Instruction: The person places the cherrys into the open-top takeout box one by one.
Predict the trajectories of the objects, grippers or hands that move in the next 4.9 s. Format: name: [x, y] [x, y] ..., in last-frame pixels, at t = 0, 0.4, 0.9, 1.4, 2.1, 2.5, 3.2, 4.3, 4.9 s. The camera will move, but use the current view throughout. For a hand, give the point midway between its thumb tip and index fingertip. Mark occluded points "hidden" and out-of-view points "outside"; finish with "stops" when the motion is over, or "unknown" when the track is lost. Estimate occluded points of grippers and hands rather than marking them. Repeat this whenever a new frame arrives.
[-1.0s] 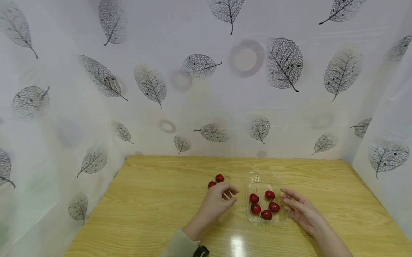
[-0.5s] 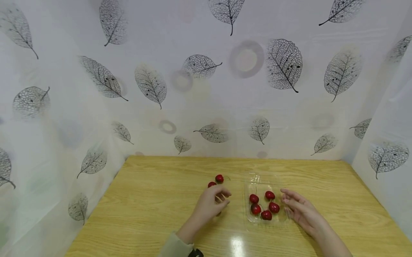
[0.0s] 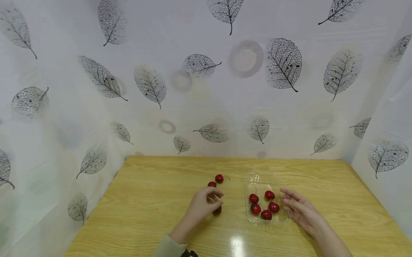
red cherry: [218, 210] [218, 210] [218, 210] [217, 209] [218, 209] [217, 208] [217, 206] [226, 197] [235, 196]
left hand: [223, 199] [217, 200] [216, 204] [218, 208] [219, 209] [218, 209] [219, 206] [228, 198] [236, 197]

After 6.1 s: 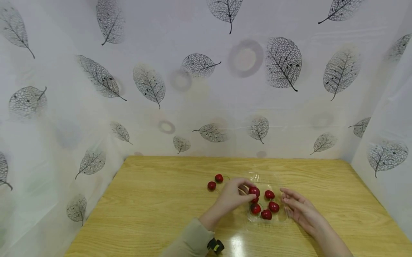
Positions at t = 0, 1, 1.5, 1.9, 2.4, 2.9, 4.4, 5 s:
red cherry: [254, 192] [264, 201] stops
left hand: [256, 193] [267, 204] [267, 206] [267, 208] [266, 206] [266, 201] [234, 179] [221, 175]

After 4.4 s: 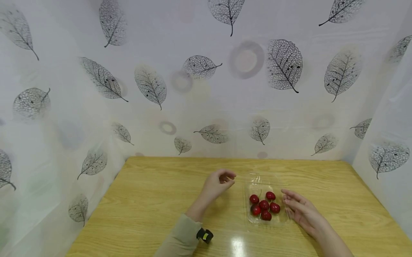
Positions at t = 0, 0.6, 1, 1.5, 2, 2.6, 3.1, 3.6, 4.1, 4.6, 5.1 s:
left hand: [235, 180] [222, 176] [214, 177] [210, 180] [211, 184] [213, 186] [213, 187] [213, 187] [213, 186] [213, 184] [218, 183]

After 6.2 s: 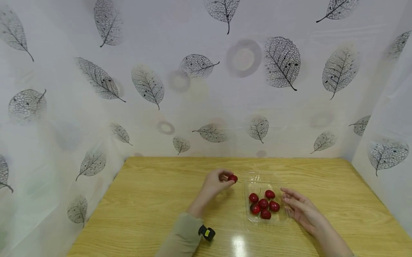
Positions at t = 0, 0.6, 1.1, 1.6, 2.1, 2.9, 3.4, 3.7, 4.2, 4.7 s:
red cherry: [232, 179] [245, 179] [253, 183] [260, 188] [262, 194] [263, 197] [263, 196] [261, 195] [259, 189] [257, 183]
left hand: [234, 179] [246, 180] [255, 183] [262, 189] [265, 195] [264, 199] [264, 198] [263, 196] [262, 193] [260, 190]

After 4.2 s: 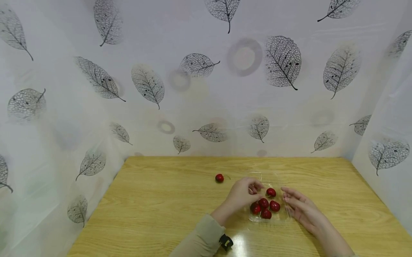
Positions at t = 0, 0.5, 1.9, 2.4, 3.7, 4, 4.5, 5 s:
left hand: [262, 193] [260, 190] [235, 177] [227, 176] [218, 177] stops

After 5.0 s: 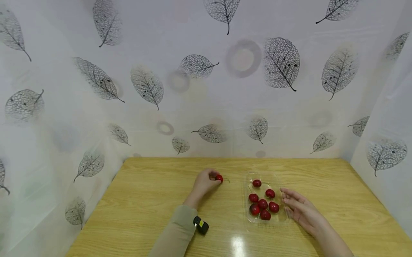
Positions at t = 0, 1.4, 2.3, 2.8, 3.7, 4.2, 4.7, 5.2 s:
red cherry: [220, 178] [221, 179] [233, 177] [242, 178] [254, 184] [260, 188] [260, 192] [260, 194]
left hand: [220, 179] [222, 179] [234, 178] [242, 179] [255, 184] [261, 189] [261, 194] [261, 196]

